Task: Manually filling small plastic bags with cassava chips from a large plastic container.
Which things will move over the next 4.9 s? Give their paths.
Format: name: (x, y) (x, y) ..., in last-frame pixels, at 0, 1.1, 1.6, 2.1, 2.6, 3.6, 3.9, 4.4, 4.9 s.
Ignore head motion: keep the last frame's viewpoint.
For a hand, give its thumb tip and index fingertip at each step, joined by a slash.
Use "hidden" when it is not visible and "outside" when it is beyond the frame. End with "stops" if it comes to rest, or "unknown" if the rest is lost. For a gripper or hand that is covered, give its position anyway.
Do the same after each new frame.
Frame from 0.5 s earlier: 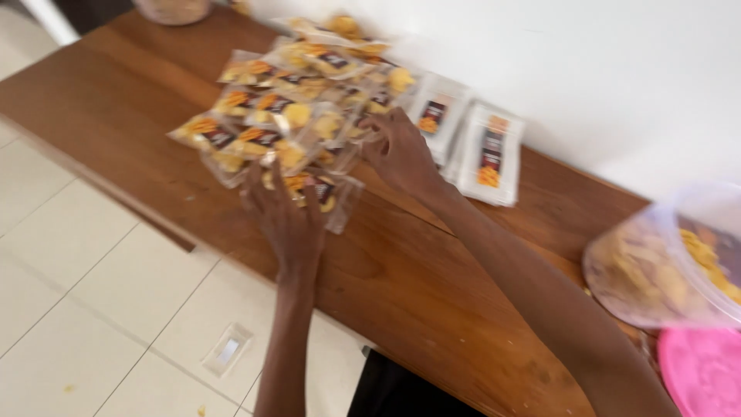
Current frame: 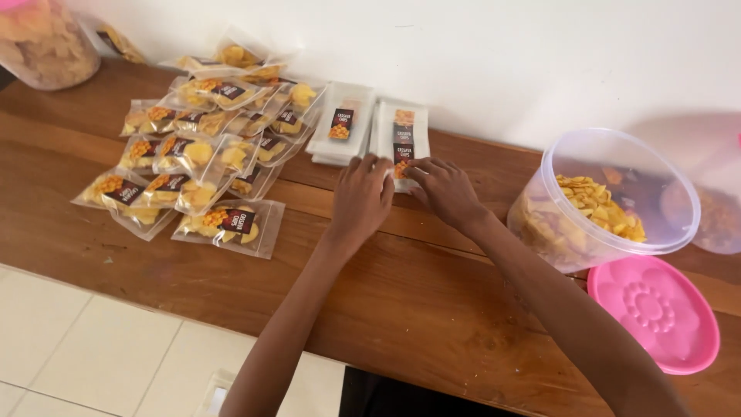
empty clear plastic bag with cassava chips label: (403, 155) (522, 193) (705, 149) (689, 139) (674, 136) (623, 128) (640, 109) (645, 129) (647, 133)
left hand: (389, 177)/(391, 170) (528, 170)/(538, 161) (737, 173)/(689, 175) (701, 181)/(663, 187) (704, 183)/(662, 186) (637, 169)/(630, 182) (666, 159)/(646, 163) (639, 154)/(617, 169) (661, 168)/(634, 175)
right hand: (412, 190)/(407, 174) (583, 191)/(618, 151) (692, 185)/(681, 170) (670, 213)/(670, 184) (657, 207)/(659, 181) (652, 175)/(669, 193) (668, 161)/(668, 179) (673, 155)/(682, 154) (656, 161)/(646, 152)

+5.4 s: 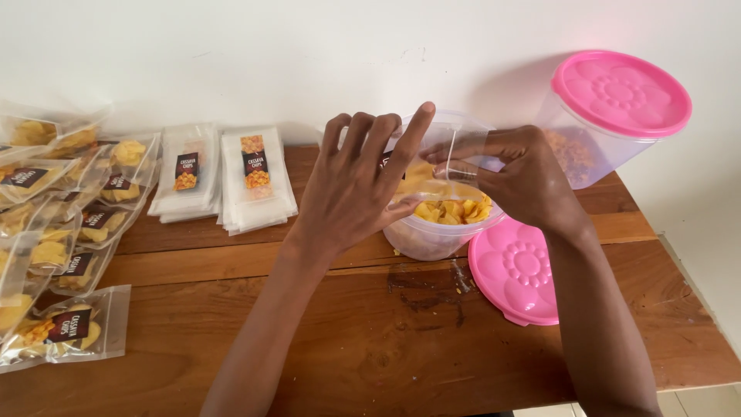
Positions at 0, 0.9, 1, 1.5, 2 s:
empty clear plastic bag with cassava chips label: (417, 162) (422, 182) (419, 181) (420, 183) (403, 178)
left hand: (418, 203)/(424, 111) (412, 218)/(419, 115) (408, 210)/(410, 126) (441, 225)/(432, 137) (411, 221)/(391, 155)
right hand: (442, 172)/(433, 157) (445, 203)/(432, 166) (445, 201)/(432, 161) (435, 206)/(423, 178) (453, 162)/(433, 163)

